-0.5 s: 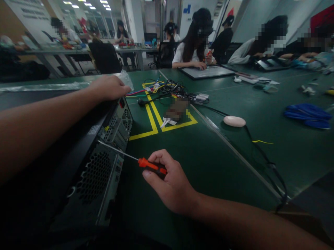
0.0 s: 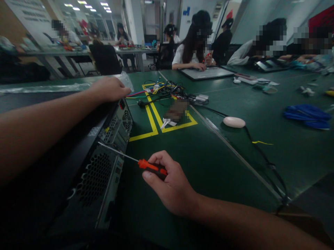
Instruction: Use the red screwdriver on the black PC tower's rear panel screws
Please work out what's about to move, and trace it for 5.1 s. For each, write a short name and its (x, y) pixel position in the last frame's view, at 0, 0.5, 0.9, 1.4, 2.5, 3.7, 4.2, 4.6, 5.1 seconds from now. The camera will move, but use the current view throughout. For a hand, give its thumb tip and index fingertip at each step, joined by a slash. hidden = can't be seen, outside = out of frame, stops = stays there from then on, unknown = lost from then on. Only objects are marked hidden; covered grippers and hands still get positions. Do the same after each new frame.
red and black screwdriver: (142, 164) (143, 164) (143, 163) (144, 163) (143, 165) (147, 160) (148, 158) stops
right hand: (145, 174)/(148, 168) (145, 173)/(148, 170) (146, 168)/(144, 170) (146, 176)/(149, 169) (144, 175)/(148, 169) (146, 170)/(150, 164) (151, 165)/(152, 159) (156, 167)/(152, 158) (152, 162)/(152, 159)

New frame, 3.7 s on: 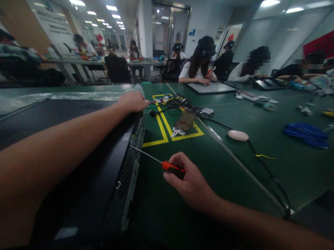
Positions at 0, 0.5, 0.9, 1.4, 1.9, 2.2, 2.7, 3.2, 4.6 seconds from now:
right hand: (165, 173)/(168, 168) (170, 169)/(171, 164) (174, 171)/(171, 163) (169, 167)/(169, 165) (168, 168)/(168, 163) (169, 172)/(169, 168) (172, 163)/(169, 162) (171, 168)/(171, 165) (171, 167)/(170, 163)

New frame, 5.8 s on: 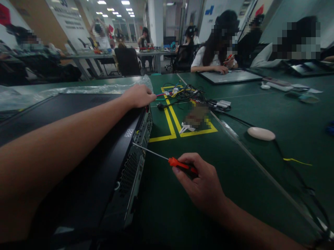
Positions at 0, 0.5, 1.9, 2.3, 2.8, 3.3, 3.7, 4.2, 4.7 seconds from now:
left hand: (155, 99)/(151, 102) (155, 98)/(151, 102) (155, 98)/(151, 103) (155, 98)/(151, 102) (155, 97)/(151, 102) (154, 97)/(151, 102) (154, 98)/(151, 102) (155, 98)/(152, 102) (151, 91)/(150, 102)

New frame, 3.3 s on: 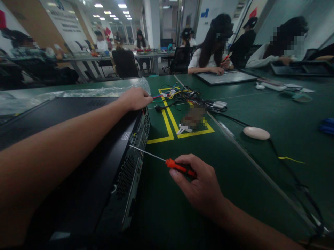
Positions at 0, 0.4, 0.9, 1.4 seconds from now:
left hand: (151, 99)/(148, 104) (151, 100)/(148, 104) (151, 100)/(149, 104) (148, 93)/(147, 104)

